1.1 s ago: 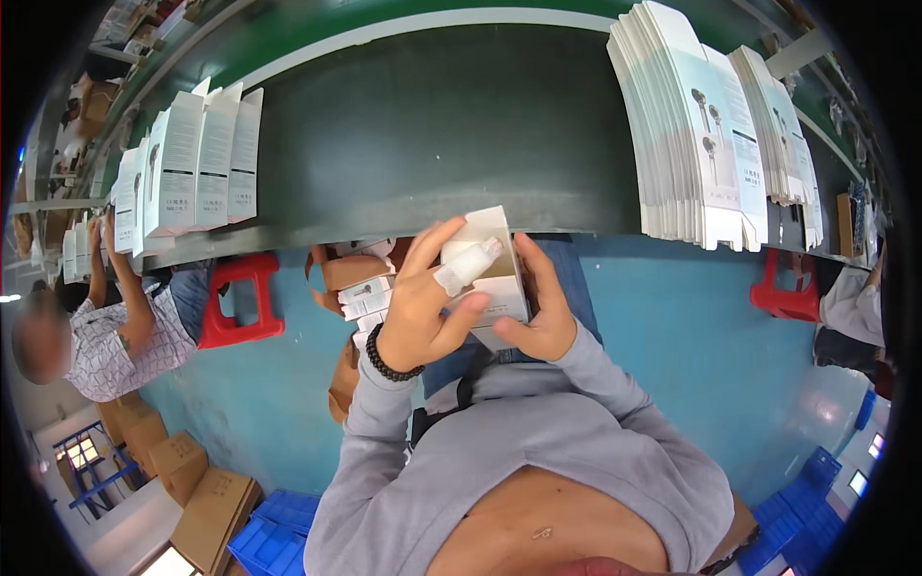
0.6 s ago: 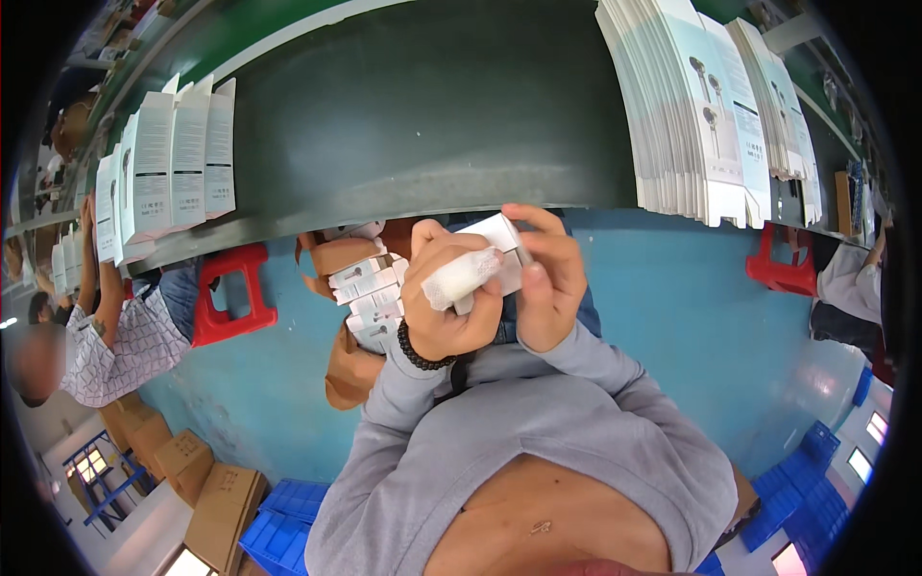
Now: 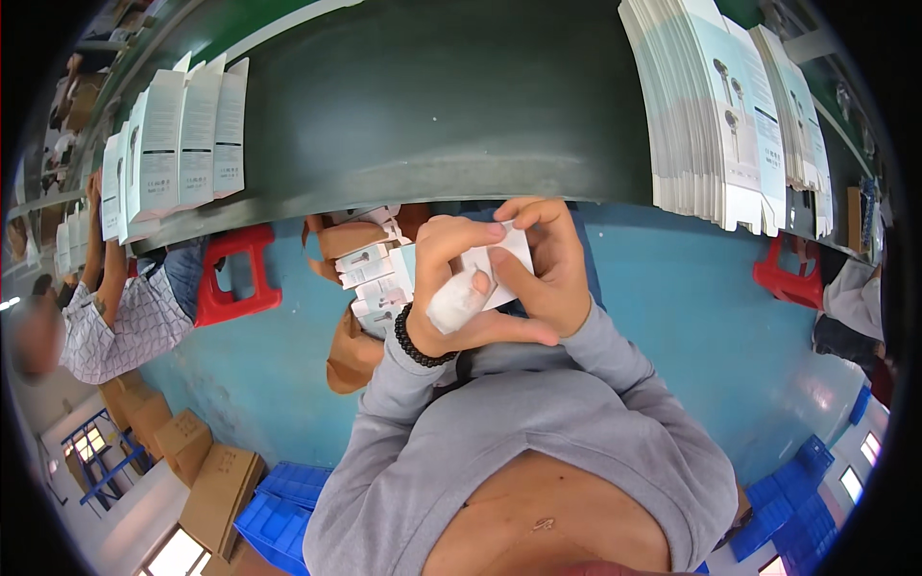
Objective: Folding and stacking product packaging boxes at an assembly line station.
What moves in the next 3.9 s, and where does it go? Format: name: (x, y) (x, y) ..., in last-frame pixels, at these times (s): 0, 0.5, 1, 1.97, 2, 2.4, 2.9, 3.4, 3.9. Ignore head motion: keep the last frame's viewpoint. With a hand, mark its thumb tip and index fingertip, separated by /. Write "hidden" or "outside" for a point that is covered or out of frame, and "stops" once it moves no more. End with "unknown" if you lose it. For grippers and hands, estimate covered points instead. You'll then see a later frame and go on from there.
white earphone packaging box: (497, 266) (307, 261) (233, 139) (250, 132) stops
white earphone packaging box: (740, 118) (740, 118) (740, 118) (537, 289) (534, 283) (523, 247) (547, 240) (535, 274) (526, 268)
left hand: (550, 341)/(477, 286) (331, 303)/(229, 232) (265, 183)/(200, 221) (500, 339)/(510, 240) (503, 328)/(490, 225) (492, 309)/(461, 223) (540, 358)/(478, 212) (505, 279)/(504, 223) (516, 281)/(484, 221)
right hand: (497, 263)/(514, 215) (500, 312)/(526, 199) (703, 228)/(761, 176) (599, 267)/(577, 231) (603, 286)/(579, 222) (535, 264)/(554, 206) (525, 311)/(571, 190) (506, 298)/(526, 219) (540, 272)/(542, 236)

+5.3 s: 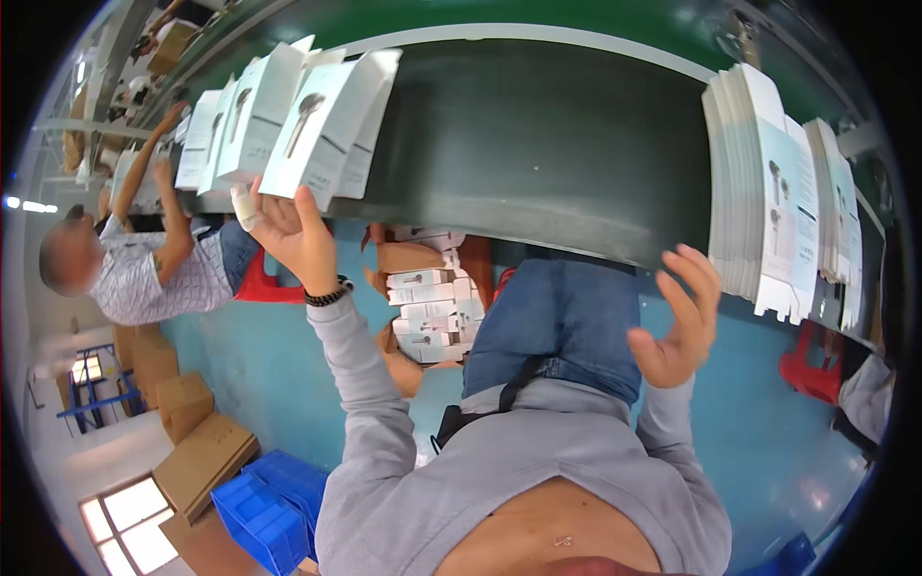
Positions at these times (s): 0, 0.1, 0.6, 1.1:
white earphone packaging box: (314, 127) (318, 123) (353, 114) (353, 114)
white earphone packaging box: (787, 202) (787, 202) (797, 248) (582, 303)
left hand: (305, 191)/(243, 187) (308, 182)/(254, 184) (457, 219)/(349, 200) (543, 336)/(597, 306)
right hand: (621, 336)/(659, 274) (669, 348)/(722, 290) (770, 355)/(784, 327) (644, 320)/(636, 289)

